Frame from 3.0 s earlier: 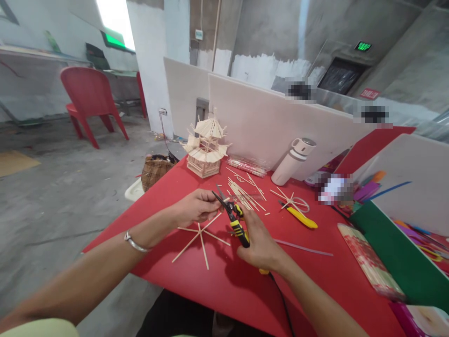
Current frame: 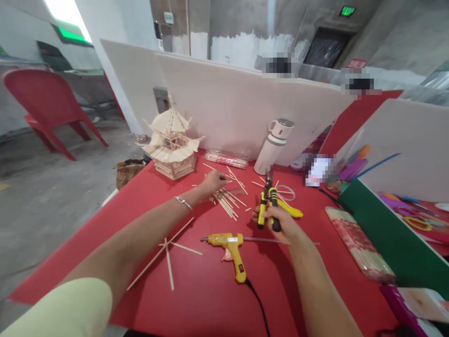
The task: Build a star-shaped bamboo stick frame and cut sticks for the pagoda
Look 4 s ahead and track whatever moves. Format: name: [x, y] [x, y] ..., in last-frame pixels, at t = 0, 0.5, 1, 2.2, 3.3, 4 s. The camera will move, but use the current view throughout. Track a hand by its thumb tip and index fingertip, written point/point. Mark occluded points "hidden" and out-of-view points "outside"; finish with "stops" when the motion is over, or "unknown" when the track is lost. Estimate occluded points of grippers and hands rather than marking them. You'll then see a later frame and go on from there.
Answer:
short bamboo stick: [228, 180] [237, 185] hidden [238, 185] stops
left hand: [229, 184]/[226, 185] [237, 186]/[235, 187] unknown
right hand: [263, 215]/[261, 209] [255, 215]/[252, 207] stops

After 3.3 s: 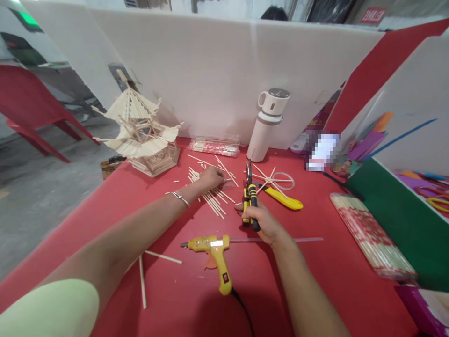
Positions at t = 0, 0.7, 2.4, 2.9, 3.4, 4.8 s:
yellow and black pliers: [250, 193] [250, 192] [211, 205] hidden hidden [160, 233]
short bamboo stick: [227, 180] [227, 180] [184, 172] [105, 211] [76, 227] [111, 228]
left hand: [227, 182]/[224, 183] [226, 182]/[224, 183] [185, 176]/[182, 179] [110, 218]/[112, 221] [76, 232]/[91, 229] [111, 235]/[120, 236]
right hand: [244, 215]/[242, 205] [244, 214]/[242, 206] [211, 243]/[208, 198] unknown

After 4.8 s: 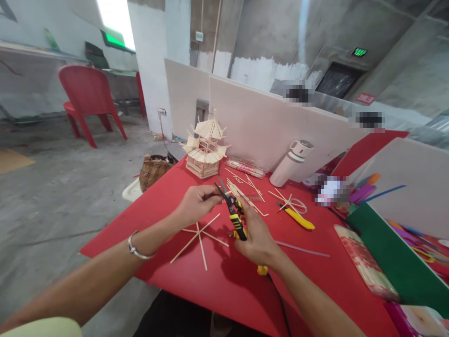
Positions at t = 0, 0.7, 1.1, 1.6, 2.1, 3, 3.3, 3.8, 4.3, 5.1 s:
yellow and black pliers: [234, 211] [233, 214] [234, 214] [234, 212] [231, 211] [227, 215] [225, 210] [261, 223] [288, 203] [282, 204]
short bamboo stick: [221, 197] [220, 199] [218, 199] [219, 200] [217, 192] [213, 195] [207, 191] [222, 192] [247, 186] [254, 191]
left hand: [223, 200]/[222, 203] [225, 204]/[220, 209] [224, 203]/[221, 205] [223, 204]/[220, 205] [222, 196]/[214, 204] [219, 195]/[211, 205] [213, 191]/[206, 196] [225, 196]/[222, 198] [246, 189]/[245, 189] [253, 192]/[251, 193]
right hand: [236, 238]/[236, 197] [239, 240]/[236, 199] [240, 240]/[237, 196] [242, 239]/[236, 197] [236, 240]/[231, 201] [240, 249]/[229, 236] [232, 219]/[223, 221] [275, 253]/[255, 231] [282, 216]/[285, 212] [279, 218]/[276, 206]

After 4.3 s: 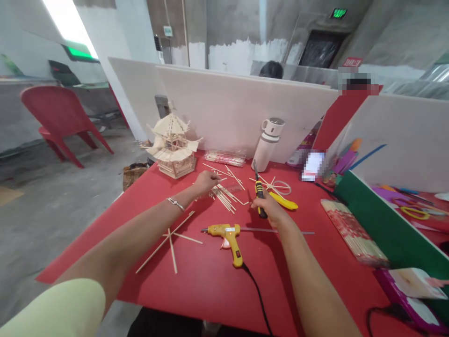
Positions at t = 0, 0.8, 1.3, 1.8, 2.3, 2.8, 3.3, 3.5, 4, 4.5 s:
short bamboo stick: [222, 179] [234, 182] stops
left hand: [220, 182]/[220, 183] [233, 183]/[232, 185] stops

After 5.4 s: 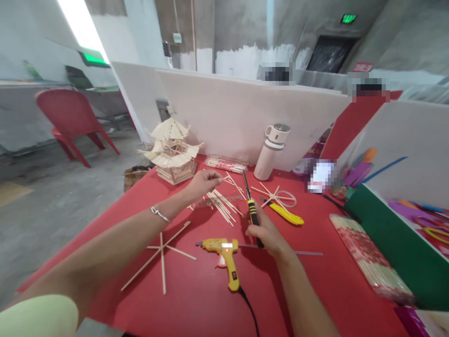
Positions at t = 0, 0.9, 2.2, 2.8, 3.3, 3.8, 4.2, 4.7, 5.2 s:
yellow and black pliers: [252, 208] [159, 224] [170, 233] [177, 237] [180, 237] [179, 235] [182, 237] [182, 242] [178, 242]
short bamboo stick: [224, 178] [115, 207] [136, 220] [147, 224] [148, 225] [153, 222] [152, 222] [152, 219] [152, 224]
left hand: [224, 179]/[221, 183] [114, 212]/[123, 215] [133, 227]/[145, 226] [146, 228]/[155, 231] [149, 230]/[153, 235] [157, 227]/[156, 232] [156, 224]/[151, 233] [155, 226]/[149, 237] [156, 229]/[145, 243]
right hand: [247, 230]/[244, 202] [162, 264]/[165, 206] [176, 268]/[172, 213] [183, 269]/[179, 217] [186, 269]/[182, 215] [182, 271]/[181, 221] [184, 278]/[190, 219] [184, 284]/[186, 225] [179, 282]/[179, 228]

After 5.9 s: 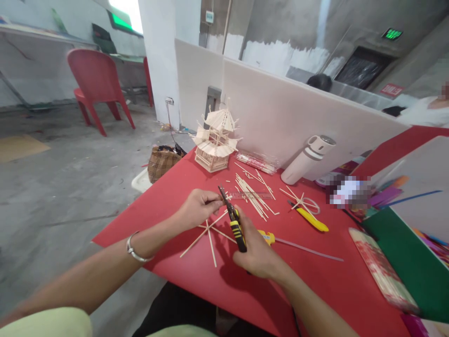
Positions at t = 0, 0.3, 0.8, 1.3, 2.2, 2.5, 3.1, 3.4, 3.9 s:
yellow and black pliers: [234, 220] [234, 220] [236, 228] [235, 209] [340, 233] [303, 205] [291, 203] [289, 201] [297, 203]
short bamboo stick: [222, 200] [222, 201] [224, 198] [214, 188] [279, 191] [266, 186] stops
left hand: [223, 203]/[213, 213] [221, 204]/[214, 214] [225, 202]/[215, 211] [219, 189]/[215, 193] [284, 193]/[278, 195] [269, 190]/[264, 191] [262, 187]/[261, 189] stops
right hand: [237, 254]/[236, 207] [236, 252]/[236, 208] [241, 268]/[228, 233] [247, 221]/[236, 216] [341, 258]/[328, 224] [302, 227]/[300, 198] [289, 219]/[284, 203] [289, 221]/[283, 203] [293, 218]/[289, 205]

